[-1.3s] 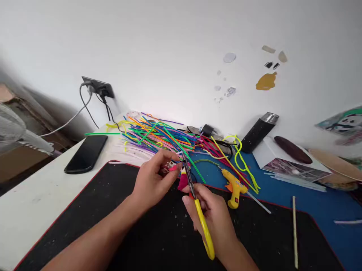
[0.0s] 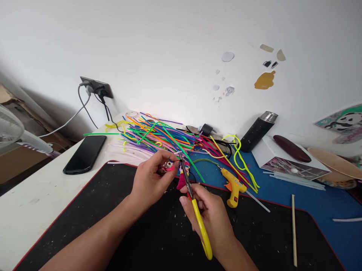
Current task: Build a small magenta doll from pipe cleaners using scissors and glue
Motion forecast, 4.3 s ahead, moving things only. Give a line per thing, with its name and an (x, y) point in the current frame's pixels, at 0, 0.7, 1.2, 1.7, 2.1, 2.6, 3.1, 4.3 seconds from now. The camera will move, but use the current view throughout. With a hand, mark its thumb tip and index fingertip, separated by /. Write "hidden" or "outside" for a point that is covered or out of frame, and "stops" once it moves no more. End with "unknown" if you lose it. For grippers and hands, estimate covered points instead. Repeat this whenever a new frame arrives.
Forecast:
yellow-handled scissors: (194, 201) (196, 199) (203, 187) (209, 182) (204, 184) (201, 188) stops
small pink doll head with googly eyes: (169, 166) (167, 164) (170, 166) (176, 172) (177, 173) (181, 176) (185, 184) (185, 187)
short black pipe cleaner piece: hidden hidden (181, 160) (187, 168) (187, 170) (191, 176) (195, 182) (197, 184)
left hand: (175, 162)/(174, 163) (174, 161)/(173, 162) (177, 163)/(175, 165) (181, 170)/(181, 171) (182, 172)/(182, 172) (182, 175)/(185, 174) (182, 182)/(190, 182) (187, 183)/(192, 184)
right hand: (180, 197)/(177, 194) (181, 195)/(179, 193) (196, 180)/(201, 180) (206, 181)/(210, 177) (207, 188)/(207, 178) (204, 187)/(203, 180) (200, 184)/(196, 188) (200, 188)/(200, 194)

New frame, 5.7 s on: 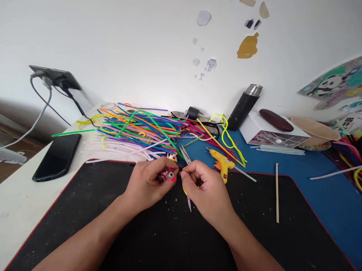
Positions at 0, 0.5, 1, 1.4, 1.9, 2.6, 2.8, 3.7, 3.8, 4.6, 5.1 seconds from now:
small pink doll head with googly eyes: (170, 176) (169, 173) (170, 175) (170, 177) (171, 178) (167, 168) (167, 167) (162, 160) stops
left hand: (173, 171)/(175, 172) (172, 168)/(176, 166) (172, 169)/(178, 168) (171, 170)/(177, 171) (172, 171)/(176, 171) (179, 169)/(178, 173) (181, 170)/(179, 174) (184, 165)/(175, 168) (184, 166)/(175, 170) (183, 169)/(178, 169) (182, 166)/(175, 170)
right hand: (182, 173)/(184, 181) (185, 171)/(187, 179) (184, 173)/(185, 180) (184, 174)/(183, 179) (183, 174)/(183, 180) (184, 173)/(184, 178) (184, 174)/(183, 178) (179, 173)/(178, 175) (179, 173)/(178, 175) (178, 174)/(179, 178) (182, 171)/(181, 175)

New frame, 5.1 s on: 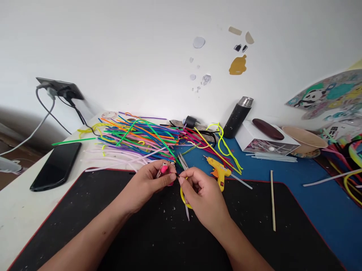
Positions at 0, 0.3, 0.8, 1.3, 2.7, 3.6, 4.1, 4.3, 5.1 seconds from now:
small pink doll head with googly eyes: (163, 169) (165, 169) (165, 169) (168, 170) (171, 180) (167, 172) stops
left hand: (180, 174)/(173, 178) (180, 173)/(172, 177) (180, 173)/(172, 177) (180, 171)/(168, 179) (181, 185)/(167, 194) (178, 175)/(175, 176) (181, 183)/(177, 179) (181, 183)/(174, 180) (183, 185)/(175, 181)

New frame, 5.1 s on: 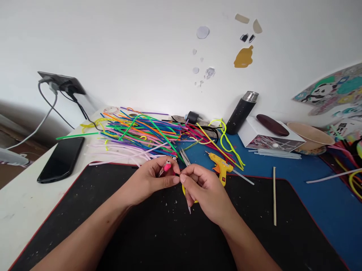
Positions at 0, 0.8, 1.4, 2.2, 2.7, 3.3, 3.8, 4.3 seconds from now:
small pink doll head with googly eyes: (167, 166) (159, 157) (173, 175) (173, 176) (172, 177) (171, 169) (164, 164) (165, 164)
left hand: (185, 179)/(177, 176) (176, 163)/(170, 161) (188, 184)/(176, 185) (186, 181)/(172, 191) (184, 181)/(169, 189) (184, 175)/(174, 179) (181, 172)/(180, 166) (182, 172)/(178, 173)
right hand: (178, 176)/(180, 182) (182, 171)/(183, 178) (182, 169)/(183, 176) (181, 169)/(183, 177) (181, 169)/(182, 177) (183, 169)/(184, 177) (180, 171)/(182, 179) (179, 172)/(181, 178)

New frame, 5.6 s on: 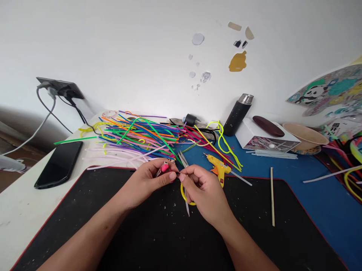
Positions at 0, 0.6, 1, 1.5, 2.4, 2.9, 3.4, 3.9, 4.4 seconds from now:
left hand: (179, 173)/(175, 176) (179, 167)/(169, 175) (179, 169)/(169, 176) (179, 173)/(171, 178) (180, 172)/(169, 178) stops

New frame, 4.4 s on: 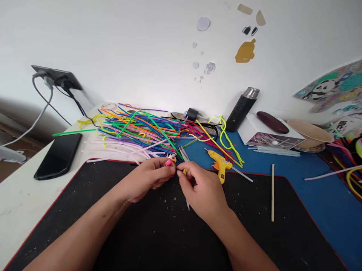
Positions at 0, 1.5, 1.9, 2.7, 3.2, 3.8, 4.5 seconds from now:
small pink doll head with googly eyes: (168, 163) (168, 162) (168, 164) (168, 163) (166, 162) (166, 162) (150, 175)
left hand: (182, 167)/(168, 173) (182, 167)/(167, 173) (183, 169)/(169, 173) (182, 167)/(172, 173) (181, 170)/(174, 172) (180, 168)/(169, 173) (156, 180)/(158, 181)
right hand: (181, 171)/(177, 171) (181, 172)/(177, 171) (182, 172)/(178, 174) (182, 173)/(180, 178) (183, 171)/(182, 176) (181, 172)/(179, 175) (180, 172)/(179, 177)

